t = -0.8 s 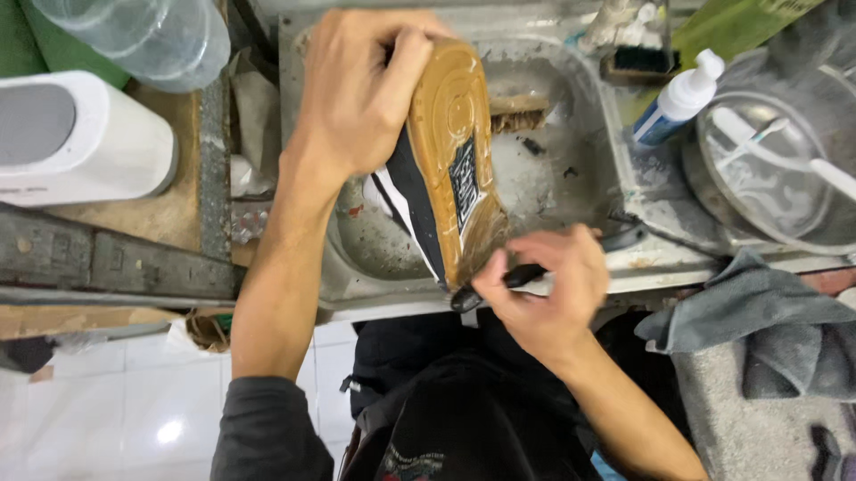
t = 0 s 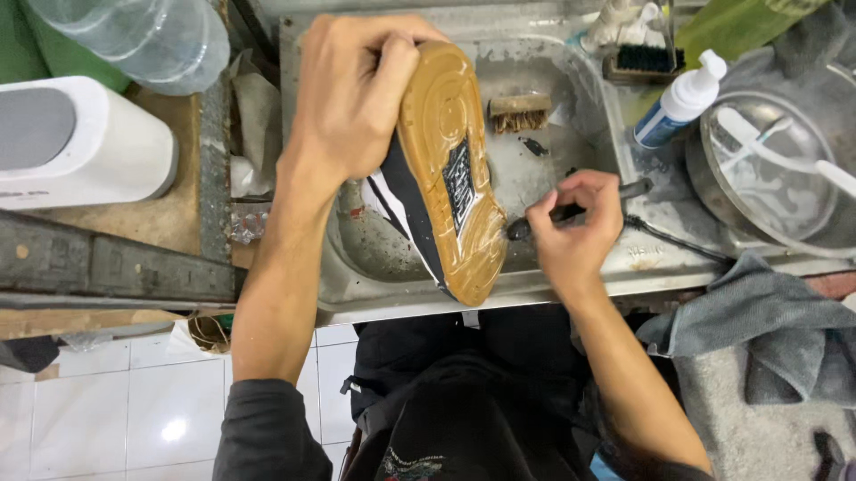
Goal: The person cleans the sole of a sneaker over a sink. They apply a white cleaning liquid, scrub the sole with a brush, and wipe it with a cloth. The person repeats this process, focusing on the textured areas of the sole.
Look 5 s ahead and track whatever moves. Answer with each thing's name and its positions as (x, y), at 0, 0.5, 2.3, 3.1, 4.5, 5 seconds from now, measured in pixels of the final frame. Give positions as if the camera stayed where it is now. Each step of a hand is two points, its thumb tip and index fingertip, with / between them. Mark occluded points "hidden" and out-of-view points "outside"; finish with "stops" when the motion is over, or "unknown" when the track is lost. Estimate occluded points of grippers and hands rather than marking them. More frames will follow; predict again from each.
black long-handled scrubbing brush: (575, 210) (545, 228) (843, 178) (611, 228) (555, 248) (686, 213)
left hand: (408, 43)/(458, 73) (404, 43)/(451, 73) (403, 51)/(454, 79) (398, 49)/(451, 73) (396, 59)/(448, 74) (396, 59)/(446, 74)
right hand: (549, 207)/(560, 200) (526, 216)/(537, 207) (828, 188)/(818, 169) (579, 212)/(583, 198) (534, 243)/(541, 234) (671, 184)/(682, 194)

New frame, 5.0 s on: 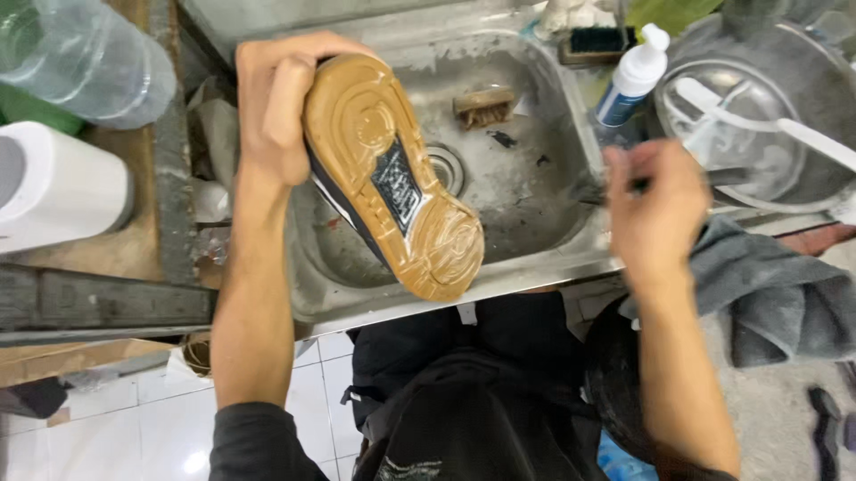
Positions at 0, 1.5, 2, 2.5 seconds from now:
black long-handled scrubbing brush: (649, 184) (541, 256) (505, 282) (497, 294)
left hand: (316, 61)/(377, 70) (298, 61)/(368, 72) (302, 58)/(362, 69) (302, 56)/(318, 94)
right hand: (631, 156)/(642, 165) (496, 272)/(506, 270) (488, 285)/(494, 286) (481, 290)/(484, 290)

